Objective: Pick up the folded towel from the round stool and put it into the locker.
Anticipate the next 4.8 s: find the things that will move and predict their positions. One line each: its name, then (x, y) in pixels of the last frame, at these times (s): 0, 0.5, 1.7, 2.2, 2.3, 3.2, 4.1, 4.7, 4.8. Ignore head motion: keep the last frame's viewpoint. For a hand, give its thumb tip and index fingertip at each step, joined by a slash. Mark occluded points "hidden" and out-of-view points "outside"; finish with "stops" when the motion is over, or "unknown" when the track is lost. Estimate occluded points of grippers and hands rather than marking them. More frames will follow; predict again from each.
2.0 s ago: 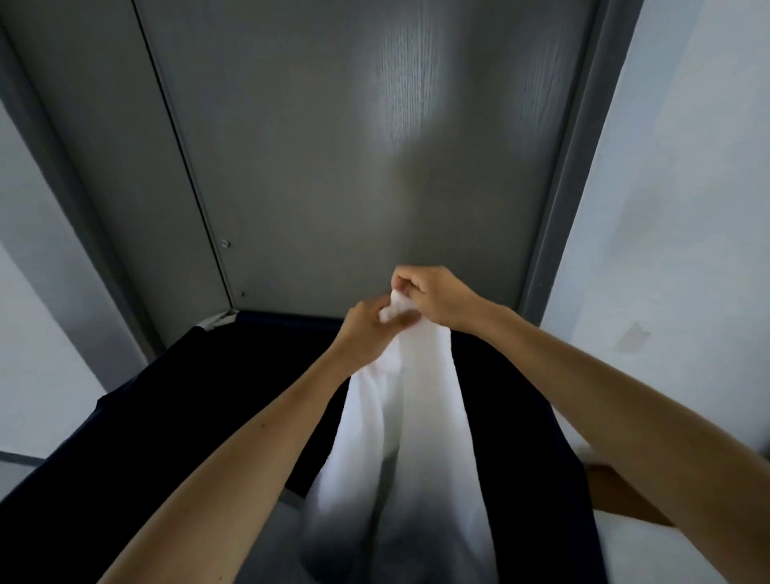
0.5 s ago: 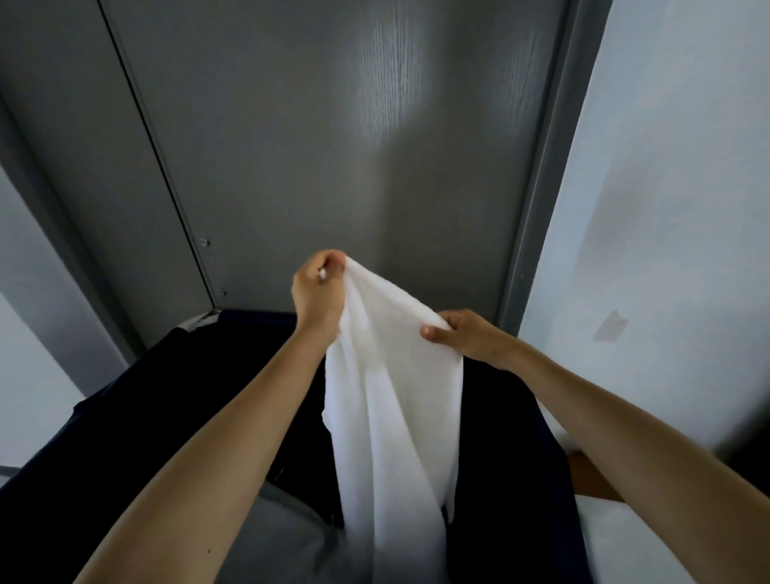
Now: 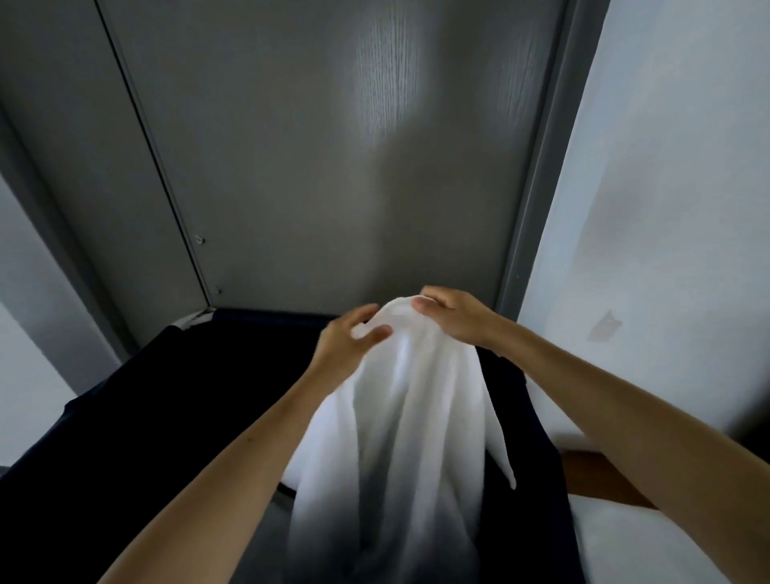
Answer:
white towel: (397, 434) (396, 416) (370, 419) (388, 483) (387, 486) (405, 458) (383, 380) (381, 381) (382, 394)
left hand: (388, 326)/(384, 311) (372, 268)/(361, 301) (341, 289)/(348, 289) (371, 350)/(364, 363) (363, 349)/(370, 361) (412, 336)/(417, 331) (336, 213)/(348, 209) (286, 220)/(300, 215) (308, 245)/(314, 245)
right hand: (412, 299)/(429, 319) (432, 298)/(432, 307) (411, 339)/(419, 351) (424, 319)/(426, 337) (420, 323)/(419, 341) (415, 328)/(413, 361) (400, 305)/(422, 318) (427, 311)/(444, 323) (433, 297)/(444, 314)

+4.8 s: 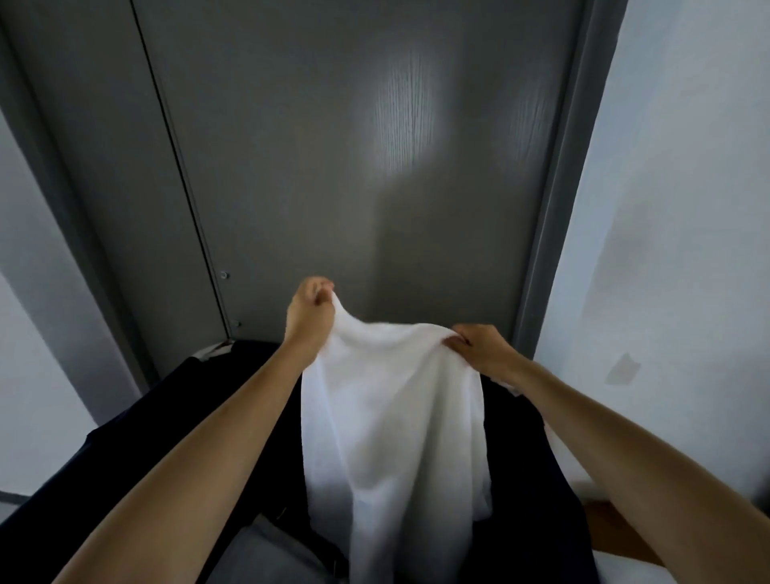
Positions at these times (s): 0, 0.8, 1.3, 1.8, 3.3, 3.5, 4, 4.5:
white towel: (395, 434) (405, 432) (408, 469) (390, 441) (377, 474) (377, 482) stops
left hand: (328, 284)/(333, 284) (346, 296)/(351, 299) (426, 355)/(422, 348) (368, 283)/(371, 287) (325, 345)/(326, 355) (317, 348)/(316, 358) (308, 358)/(304, 373) (298, 359)/(271, 369)
right hand: (446, 336)/(457, 354) (451, 354)/(451, 363) (404, 345)/(401, 346) (442, 387)/(438, 371) (447, 434)/(456, 429) (457, 421)/(461, 417) (475, 417)/(473, 396) (469, 390)/(477, 390)

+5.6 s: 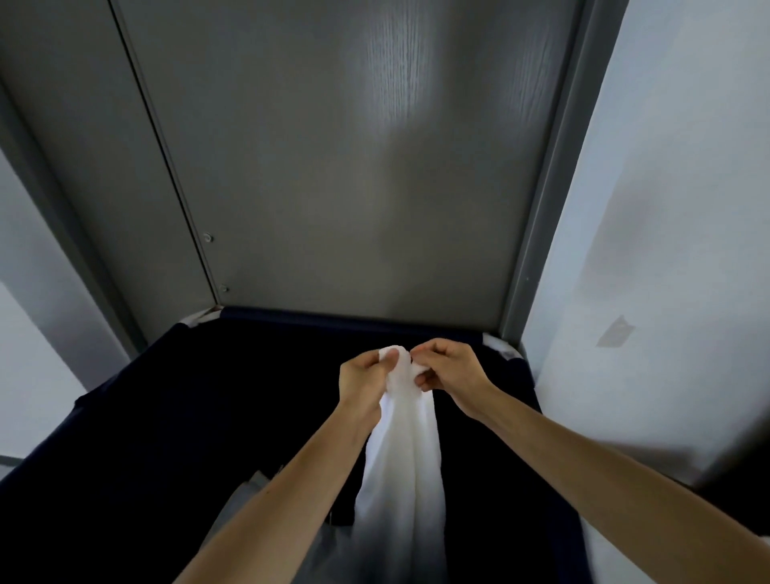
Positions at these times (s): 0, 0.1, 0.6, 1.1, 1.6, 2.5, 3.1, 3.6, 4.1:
white towel: (403, 470) (398, 469) (410, 472) (407, 477) (421, 431) (403, 433) (397, 457) (393, 433) (402, 392)
left hand: (394, 354)/(401, 355) (395, 349)/(402, 350) (417, 364)/(411, 353) (416, 359)/(418, 351) (395, 303)/(401, 294) (294, 336)/(304, 331) (295, 350)/(301, 348) (281, 306)/(283, 300) (283, 293)/(288, 283)
right hand: (411, 355)/(408, 359) (406, 353)/(405, 358) (412, 355)/(411, 358) (418, 358)/(411, 356) (439, 382)/(445, 366) (495, 359)/(472, 346) (503, 390)/(509, 400) (505, 312)/(499, 306) (522, 281)/(517, 276)

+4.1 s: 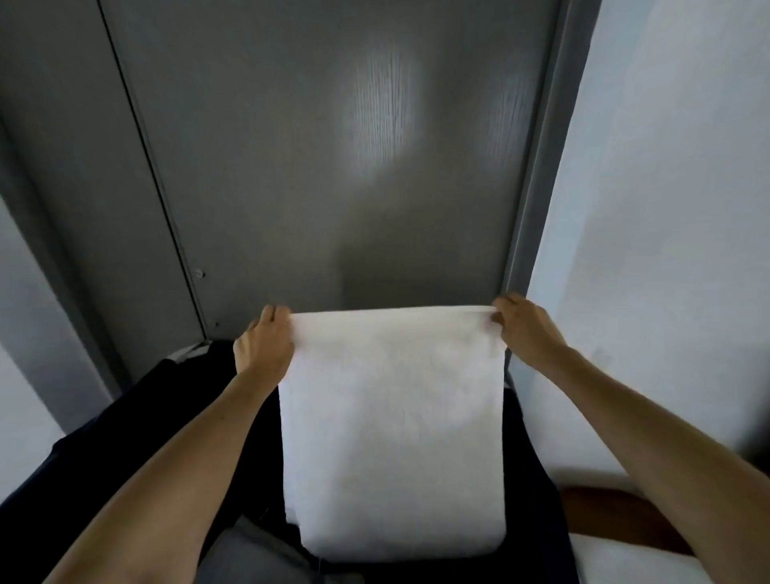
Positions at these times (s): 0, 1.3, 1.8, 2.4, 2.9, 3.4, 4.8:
white towel: (392, 434) (387, 442) (440, 297) outside outside outside outside
left hand: (275, 336)/(280, 325) (269, 303)/(275, 297) (325, 127)/(330, 123) outside outside outside outside
right hand: (503, 322)/(499, 316) (508, 302)/(505, 305) (639, 163)/(626, 165) unknown

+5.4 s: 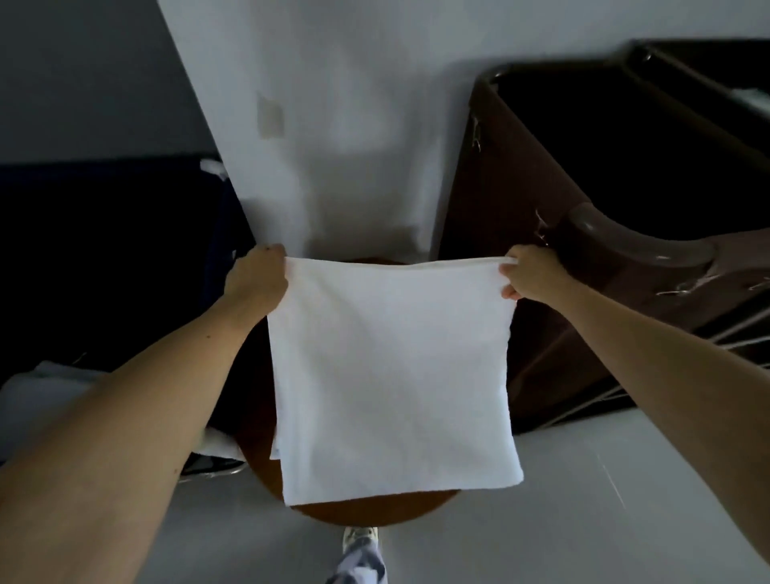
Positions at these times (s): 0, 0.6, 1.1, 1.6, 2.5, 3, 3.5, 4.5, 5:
white towel: (395, 379) (390, 388) (391, 397) (383, 373) (382, 376) (381, 382) (386, 412) outside outside
folded white towels: (276, 450) (276, 450) (276, 450) (276, 450) (373, 353) (375, 364) (381, 392) outside outside
left hand: (267, 268)/(273, 260) (336, 311)/(308, 294) (330, 326)/(300, 329) (303, 298)/(288, 303) (328, 331)/(293, 339) (332, 341)/(317, 355) (360, 353)/(317, 352) outside/(730, 569) outside
right hand: (501, 264)/(502, 266) (440, 323)/(461, 303) (430, 321)/(460, 317) (425, 312)/(449, 299) (427, 335)/(442, 334) (420, 339)/(434, 347) (422, 367)/(451, 374) outside outside

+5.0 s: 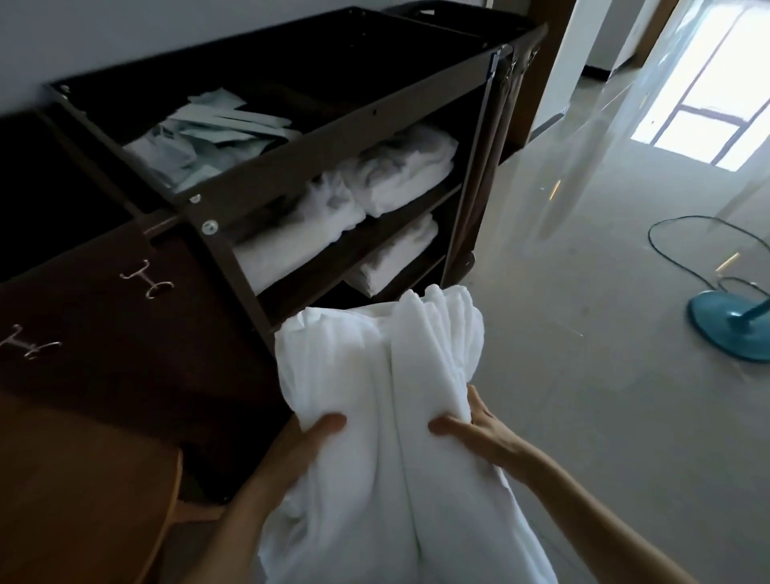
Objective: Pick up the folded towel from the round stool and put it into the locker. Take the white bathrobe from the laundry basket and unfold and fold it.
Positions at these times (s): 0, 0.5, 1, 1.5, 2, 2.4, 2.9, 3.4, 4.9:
white towel: (391, 446) (454, 343) (393, 341) (363, 338) (345, 324) (358, 328) (357, 329) (335, 307) (341, 300)
folded white towels: (391, 448) (473, 324) (412, 341) (376, 343) hidden hidden hidden (356, 329) (352, 318)
left hand: (348, 416)/(336, 400) (421, 328)/(379, 335) (367, 326)/(339, 334) (329, 321)/(314, 331) (288, 313)/(259, 305) (386, 366)/(347, 338) (361, 359)/(378, 348) (333, 341)/(336, 311) (336, 342)/(317, 326)
right hand: (433, 424)/(439, 390) (481, 309)/(470, 300) (405, 314)/(395, 304) unknown

